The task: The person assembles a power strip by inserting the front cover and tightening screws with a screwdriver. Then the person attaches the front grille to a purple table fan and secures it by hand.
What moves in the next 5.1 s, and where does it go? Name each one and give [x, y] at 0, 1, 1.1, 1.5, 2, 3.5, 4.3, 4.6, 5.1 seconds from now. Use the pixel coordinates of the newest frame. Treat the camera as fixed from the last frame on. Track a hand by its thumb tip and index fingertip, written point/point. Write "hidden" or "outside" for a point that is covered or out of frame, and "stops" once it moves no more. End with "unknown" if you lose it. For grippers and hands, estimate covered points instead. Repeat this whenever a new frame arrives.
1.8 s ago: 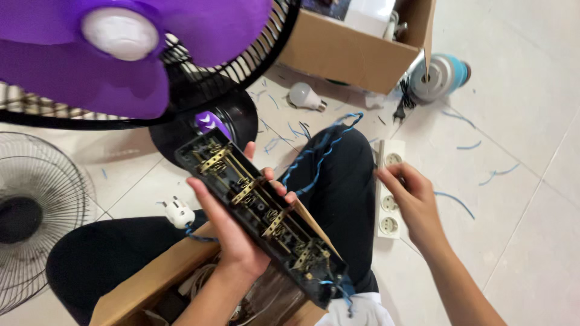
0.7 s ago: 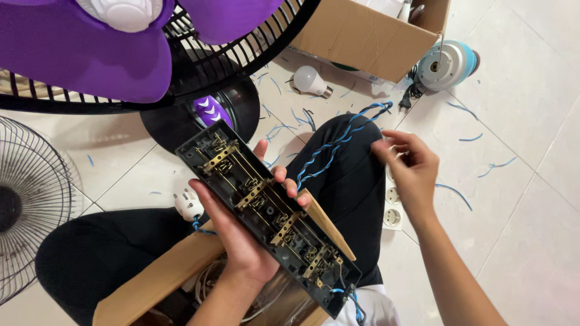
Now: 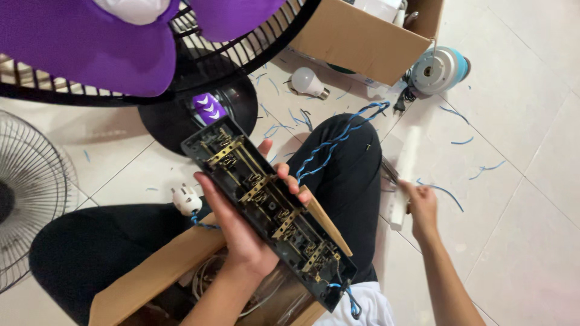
black power strip base with brass contacts: [269, 210] [264, 230] [267, 235] [273, 239] [274, 234] [273, 238] [266, 246] [264, 229] [275, 239]
white four-socket power strip cover: [405, 178] [457, 215] [440, 221] [425, 227] [306, 250] [229, 312] [248, 253] [270, 231] [289, 222]
black-handled screwdriver: hidden hidden hidden hidden hidden hidden [358, 257] [364, 253] [371, 248]
left hand: [194, 175]/[269, 142] [191, 186]/[271, 159] [193, 186]/[275, 161] [201, 186]/[279, 165] [207, 174]/[290, 182] [212, 182]/[291, 159] [222, 182]/[288, 170] [250, 195]/[293, 168] [255, 179]/[312, 173]
right hand: [403, 182]/[407, 187] [460, 267]/[408, 192] [462, 269]/[407, 194] [420, 272]/[402, 186] [346, 200]/[315, 191] [309, 256]/[325, 251] [333, 302]/[349, 244] [312, 302]/[336, 250] [350, 277]/[361, 257]

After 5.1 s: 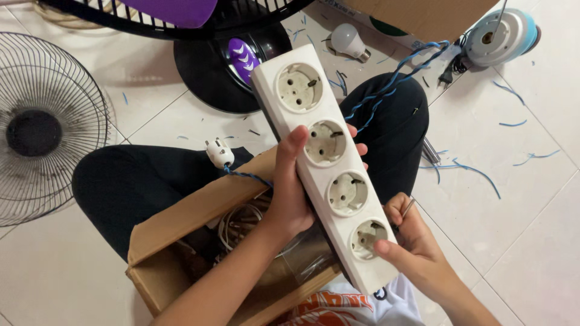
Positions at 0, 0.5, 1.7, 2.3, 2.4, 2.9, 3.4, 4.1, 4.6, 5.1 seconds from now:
black power strip base with brass contacts: [306, 190] [311, 193] [316, 198] [317, 184] [317, 178] [307, 154] [309, 148] [294, 153] [283, 152] [285, 150]
white four-socket power strip cover: [326, 169] [331, 179] [336, 185] [341, 172] [340, 166] [325, 141] [321, 136] [313, 134] stops
black-handled screwdriver: [404, 213] [406, 221] [395, 205] [392, 196] [392, 190] hidden hidden [465, 229] [421, 201] [411, 198]
small metal screw: [415, 110] [415, 110] [415, 110] [415, 110] [415, 110] [415, 110] [423, 110] [397, 224] [357, 198] [351, 199]
left hand: [296, 120]/[353, 124] [327, 149]/[345, 103] [339, 174]/[351, 134] [357, 158]/[358, 133] [355, 151]/[354, 128] [362, 191]/[355, 146] [360, 183]/[359, 144] [344, 167]/[346, 135] [315, 157]/[342, 143] [321, 159]/[348, 149]
right hand: [378, 237]/[390, 221] [382, 237]/[393, 228] [385, 211]/[382, 216] [386, 197]/[362, 197] [388, 194]/[364, 197] [453, 133]/[463, 154] [427, 111]/[451, 110] [409, 228]/[466, 240] [365, 203]/[424, 210] [359, 203]/[414, 205]

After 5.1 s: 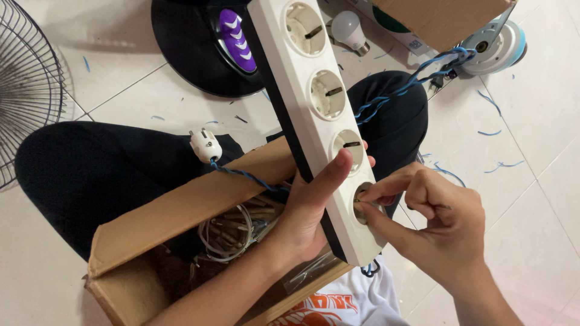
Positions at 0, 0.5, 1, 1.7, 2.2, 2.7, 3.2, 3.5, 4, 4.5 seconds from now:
black power strip base with brass contacts: [295, 140] [292, 140] [292, 140] [293, 144] [289, 148] stops
black-handled screwdriver: [426, 206] [421, 200] [422, 199] [464, 186] [503, 156] [453, 199] [427, 199] [426, 200] [424, 203] [422, 204]
left hand: [340, 156]/[358, 147] [336, 156]/[353, 148] [337, 154]/[356, 144] [321, 144]/[363, 144] [318, 145]/[359, 143] [318, 145]/[362, 147] [318, 146]/[358, 144] [319, 144]/[364, 146] [318, 146]/[363, 145] [314, 148]/[359, 143]
right hand: [366, 206]/[429, 215] [365, 206]/[423, 208] [366, 207]/[426, 207] [457, 189]/[482, 164] [503, 180]/[498, 182] [469, 194]/[474, 195] [455, 197]/[469, 196] [451, 197]/[467, 197] [445, 198]/[470, 198] [439, 200]/[470, 197]

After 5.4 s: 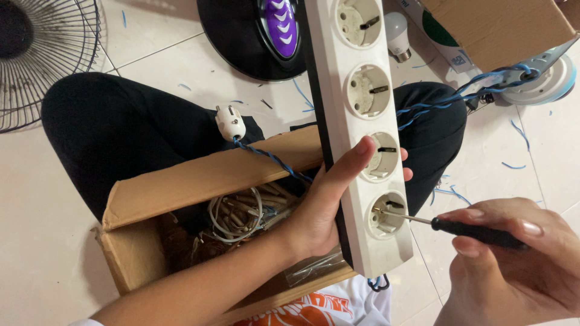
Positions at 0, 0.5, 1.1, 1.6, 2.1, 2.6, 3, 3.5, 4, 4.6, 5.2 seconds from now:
black power strip base with brass contacts: [325, 141] [324, 142] [322, 142] [322, 140] [329, 138] [332, 140] [333, 139] [336, 134] [331, 138] [333, 142] [343, 138]
white four-socket power strip cover: [363, 128] [363, 128] [361, 129] [358, 133] [364, 136] [368, 138] [366, 137] [371, 133] [368, 133] [370, 136] [378, 140]
black-handled screwdriver: [453, 227] [449, 231] [446, 215] [438, 224] [438, 222] [430, 226] [424, 228] [414, 219] [422, 222] [409, 228] [396, 224]
left hand: [362, 142]/[401, 153] [358, 141]/[400, 154] [361, 144]/[395, 154] [371, 152]/[389, 155] [393, 178]/[387, 164] [401, 182]/[391, 168] [401, 185]/[394, 164] [407, 185]/[397, 160] [395, 177]/[397, 158] [388, 166]/[399, 161] [411, 194]/[402, 176]
right hand: [458, 225]/[510, 227] [437, 226]/[482, 212] [448, 218]/[458, 209] [447, 242]/[453, 225] [435, 245]/[456, 226] [436, 247]/[453, 235] [436, 254]/[457, 242] [418, 221]/[431, 242] [435, 239]/[471, 243] [422, 248]/[451, 259] [432, 255]/[439, 243]

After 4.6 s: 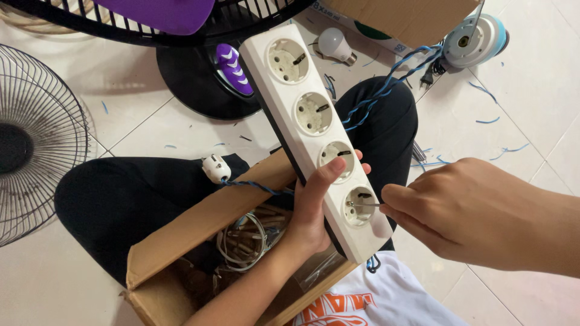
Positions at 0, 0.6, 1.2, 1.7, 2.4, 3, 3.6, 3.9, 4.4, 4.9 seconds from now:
black power strip base with brass contacts: [292, 158] [299, 152] [300, 151] [298, 146] [298, 145] [297, 142] [298, 145] [297, 147] [303, 142] [299, 150]
black-handled screwdriver: [381, 206] [372, 206] [393, 204] [382, 206] [368, 208] [372, 205] hidden hidden hidden hidden
left hand: [338, 163]/[353, 153] [367, 178]/[358, 165] [368, 181]/[355, 162] [369, 182]/[355, 160] [366, 180]/[354, 159] [363, 180]/[352, 162] [360, 182]/[343, 161] [360, 180]/[342, 160] [361, 172]/[351, 160] [356, 171]/[349, 162]
right hand: [396, 219]/[423, 219] [409, 221]/[410, 209] [389, 203]/[402, 209] [399, 225]/[393, 208] [390, 223]/[392, 219] [382, 217]/[379, 198] [375, 204]/[383, 210] [380, 211]/[373, 197] [388, 219]/[380, 210] [390, 227]/[381, 212]

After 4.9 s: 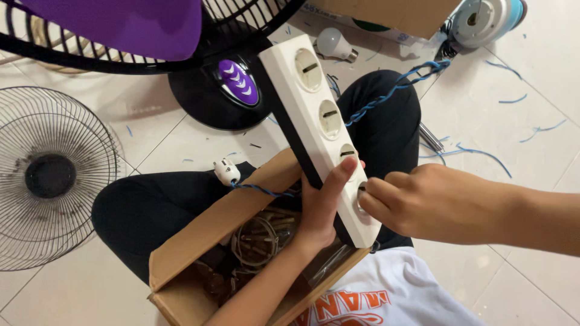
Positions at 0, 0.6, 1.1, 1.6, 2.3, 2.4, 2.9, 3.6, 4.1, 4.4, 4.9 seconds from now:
left hand: [353, 163]/[348, 155] [358, 169]/[348, 155] [362, 173]/[351, 157] [352, 169]/[349, 154] [353, 166]/[345, 152] [354, 169]/[344, 152] [347, 164]/[342, 151] [348, 165]/[343, 153] [349, 167]/[333, 153] [348, 165]/[347, 153] [348, 168]/[347, 155]
right hand: [393, 215]/[381, 201] [380, 204]/[392, 198] [377, 205]/[382, 202] [401, 210]/[396, 198] [391, 210]/[382, 199] [385, 210]/[378, 199] [390, 210]/[392, 198] [389, 207]/[392, 200] [372, 204]/[374, 196] [376, 205]/[376, 195] [369, 201]/[372, 198]

